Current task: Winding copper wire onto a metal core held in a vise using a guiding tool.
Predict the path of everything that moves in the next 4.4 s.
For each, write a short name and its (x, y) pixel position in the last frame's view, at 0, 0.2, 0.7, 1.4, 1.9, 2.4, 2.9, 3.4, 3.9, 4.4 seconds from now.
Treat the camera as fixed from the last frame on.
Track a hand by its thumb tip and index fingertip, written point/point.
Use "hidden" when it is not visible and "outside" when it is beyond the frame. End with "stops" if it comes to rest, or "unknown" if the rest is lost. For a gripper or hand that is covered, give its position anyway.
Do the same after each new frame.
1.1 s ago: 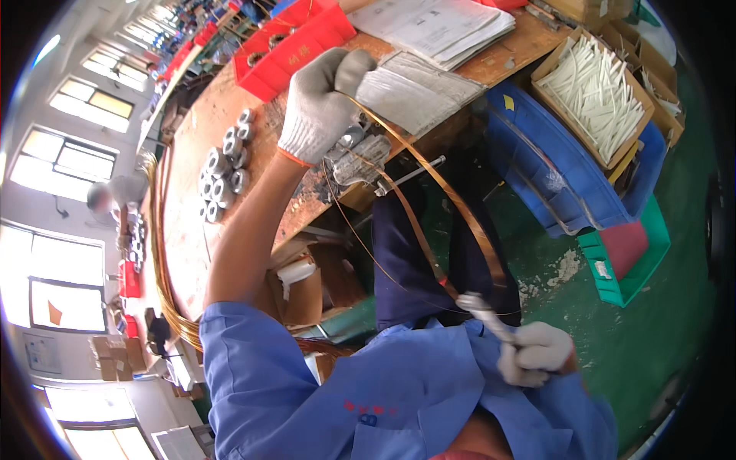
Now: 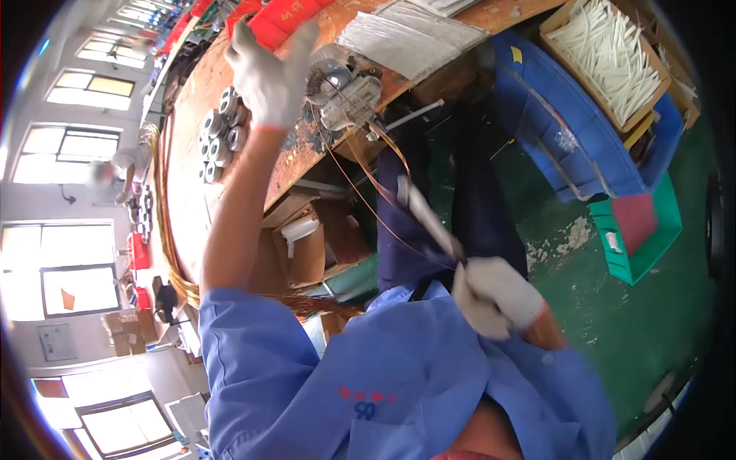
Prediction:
white-wrapped guiding tool: (435, 228) (529, 292) (340, 115) (474, 151) (574, 222) (332, 130) (484, 303) (333, 129) (447, 267) (336, 119)
long copper wire: (385, 184) (384, 229) (371, 218) (367, 164) (421, 237) (306, 77) (428, 178) (295, 93) (405, 229) (297, 87)
left hand: (309, 34)/(276, 26) (401, 103)/(394, 81) (276, 22)/(305, 34) (418, 45)/(398, 39) (442, 106)/(416, 95) (289, 5)/(300, 23) (414, 165)/(401, 130) (282, 28)/(289, 42) (430, 169)/(414, 142) (275, 26)/(279, 43)
right hand: (459, 273)/(465, 304) (540, 327)/(538, 350) (348, 135)/(348, 167) (471, 191)/(444, 204) (561, 257)/(542, 267) (342, 140)/(337, 173) (496, 321)/(505, 345) (336, 147)/(335, 178) (471, 297)/(480, 320) (336, 136)/(341, 169)

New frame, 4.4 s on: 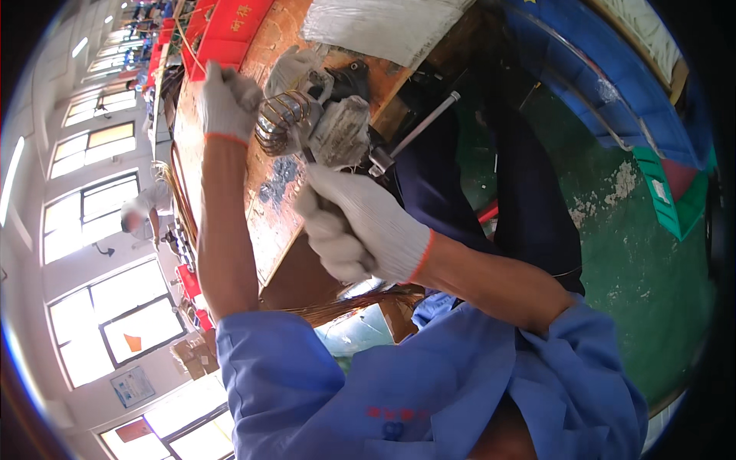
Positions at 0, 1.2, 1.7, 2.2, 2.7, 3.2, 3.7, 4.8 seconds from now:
white-wrapped guiding tool: (313, 163) (506, 212) (388, 137) (297, 151) (407, 90) (467, 210) (391, 377) (348, 272)
long copper wire: (270, 109) (371, 224) (375, 233) (357, 246) (381, 229) (418, 259) (507, 137) (237, 117)
ring-shaped metal core: (286, 122) hidden (276, 114) (254, 152) (273, 125) (375, 201) (407, 150) (279, 136)
steel vise handle: (420, 128) (420, 128) (393, 144) (369, 159) (404, 124) hidden hidden hidden
left hand: (216, 55)/(228, 72) outside (305, 109)/(285, 80) (308, 123)/(292, 84) (310, 111)/(285, 95) (406, 131)/(422, 114) (445, 150)/(427, 103) (282, 113)/(282, 99)
right hand: (322, 181)/(337, 227) (520, 259)/(522, 283) (418, 128)/(414, 109) (359, 137)/(323, 90) (404, 136)/(406, 122) (435, 316)/(436, 313) (423, 297)/(402, 280) (361, 219)/(323, 210)

